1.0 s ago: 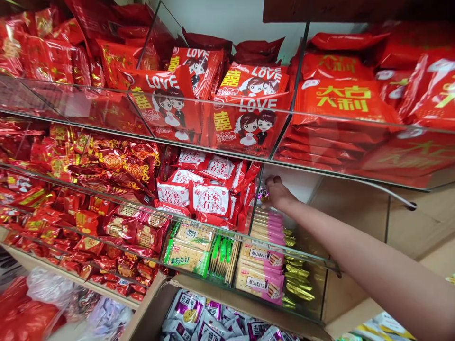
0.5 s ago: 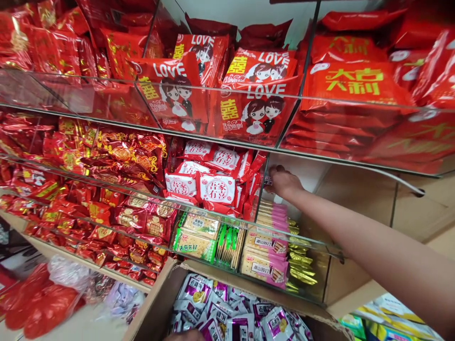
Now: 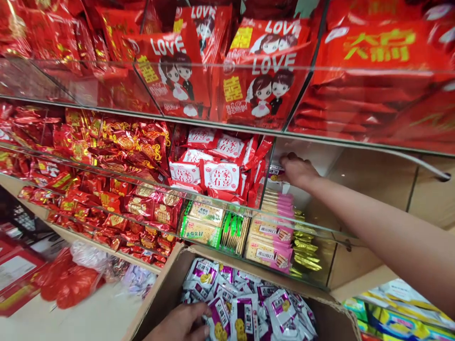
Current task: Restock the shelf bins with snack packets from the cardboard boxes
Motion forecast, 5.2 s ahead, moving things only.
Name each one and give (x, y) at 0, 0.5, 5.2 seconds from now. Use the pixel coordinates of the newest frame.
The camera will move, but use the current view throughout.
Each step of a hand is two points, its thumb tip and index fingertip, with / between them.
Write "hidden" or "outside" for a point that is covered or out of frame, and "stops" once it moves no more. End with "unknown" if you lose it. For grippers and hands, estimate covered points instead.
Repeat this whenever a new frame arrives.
bunch of purple and white snack packets: hidden (234, 318) (224, 316)
right hand: (280, 174)/(283, 162) (268, 330)/(258, 311) unknown

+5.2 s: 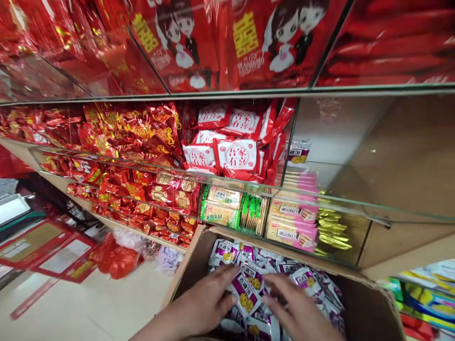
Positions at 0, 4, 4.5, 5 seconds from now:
bunch of purple and white snack packets: (247, 288) (293, 153) (292, 154) (297, 155)

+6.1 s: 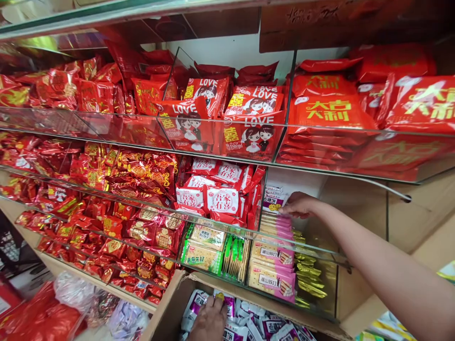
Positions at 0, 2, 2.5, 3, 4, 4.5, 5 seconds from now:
bunch of purple and white snack packets: hidden hidden hidden hidden outside outside (264, 338)
right hand: (276, 212)/(284, 209) (274, 209)/(279, 197) (270, 212)/(285, 190) (285, 213)/(283, 199) (264, 327)/(266, 332) (281, 316)/(275, 330) (297, 316)/(294, 328)

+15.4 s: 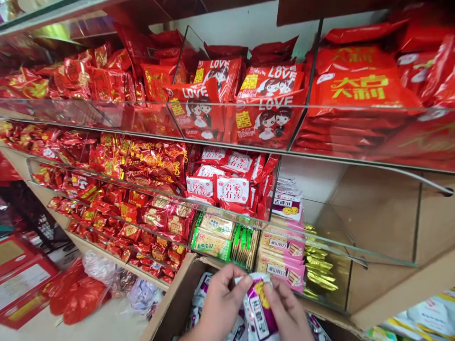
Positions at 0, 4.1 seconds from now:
purple and white snack packet: (259, 306) (289, 210)
left hand: (251, 279)/(245, 290) (272, 320)/(277, 308)

